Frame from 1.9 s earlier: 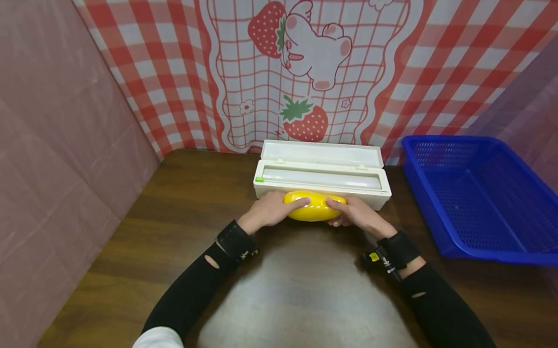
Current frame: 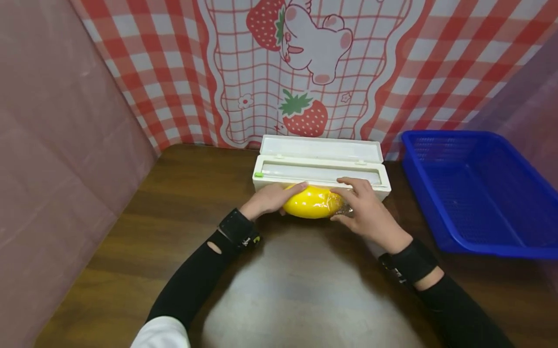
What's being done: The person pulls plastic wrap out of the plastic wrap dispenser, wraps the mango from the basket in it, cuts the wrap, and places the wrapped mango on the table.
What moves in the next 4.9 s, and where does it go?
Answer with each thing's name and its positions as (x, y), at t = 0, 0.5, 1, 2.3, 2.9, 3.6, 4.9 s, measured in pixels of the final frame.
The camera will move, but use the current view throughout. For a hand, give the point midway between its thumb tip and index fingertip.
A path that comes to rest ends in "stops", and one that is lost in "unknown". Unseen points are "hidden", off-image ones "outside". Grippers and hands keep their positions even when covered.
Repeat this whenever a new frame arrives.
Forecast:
yellow mango: (312, 202) (309, 204) (310, 203) (314, 205) (313, 208) (313, 211) (316, 214)
clear plastic wrap sheet: (317, 202) (311, 202) (311, 201) (316, 203) (315, 206) (316, 210) (319, 213)
left hand: (302, 193) (299, 197) (299, 190) (304, 206) (304, 207) (304, 210) (306, 211)
right hand: (337, 204) (328, 205) (328, 205) (335, 208) (333, 209) (331, 211) (333, 215)

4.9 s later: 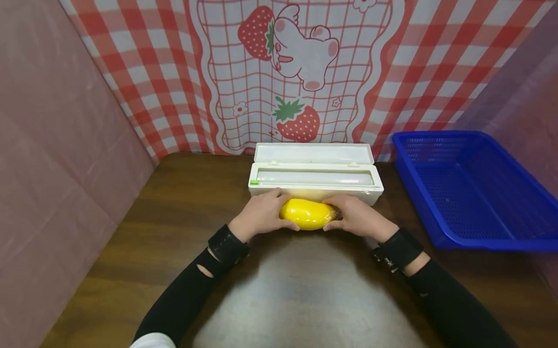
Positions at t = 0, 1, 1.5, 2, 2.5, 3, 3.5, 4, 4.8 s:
clear plastic wrap sheet: (310, 212) (300, 218) stops
left hand: (300, 212) (273, 183) (269, 183) (264, 184) (265, 183) stops
right hand: (327, 216) (312, 198) (269, 188) (256, 193) (253, 192) (256, 194) (258, 194) (290, 194) (367, 191)

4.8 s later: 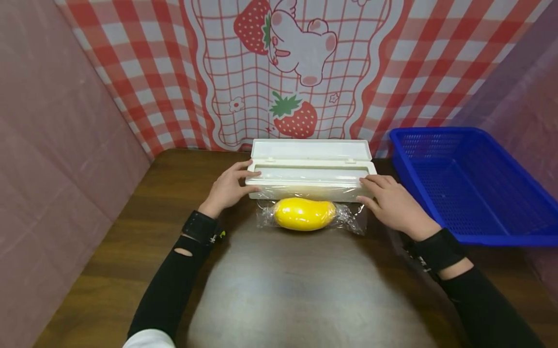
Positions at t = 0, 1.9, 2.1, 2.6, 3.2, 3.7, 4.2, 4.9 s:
left hand: (266, 181) (264, 218) (265, 226) (274, 234) (277, 222) (275, 199) (307, 211) (314, 216)
right hand: (364, 188) (362, 204) (359, 213) (349, 225) (346, 221) (351, 205) (317, 211) (313, 216)

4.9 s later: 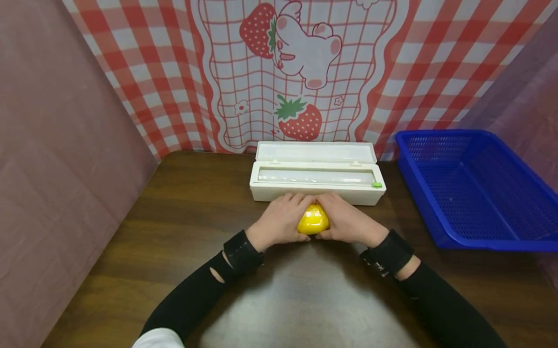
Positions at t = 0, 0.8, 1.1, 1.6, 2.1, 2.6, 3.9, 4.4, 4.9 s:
yellow mango: (312, 218) (312, 206) (308, 200) (306, 200) (308, 198) (312, 197) (315, 196) (320, 201) (319, 217)
clear plastic wrap sheet: (312, 218) (312, 206) (308, 200) (306, 200) (308, 198) (312, 197) (315, 196) (320, 201) (319, 217)
left hand: (318, 218) (320, 193) (306, 177) (289, 174) (301, 176) (311, 199) (317, 198) (319, 203) (317, 217)
right hand: (317, 219) (320, 207) (319, 202) (316, 202) (318, 201) (323, 199) (341, 173) (346, 182) (342, 202)

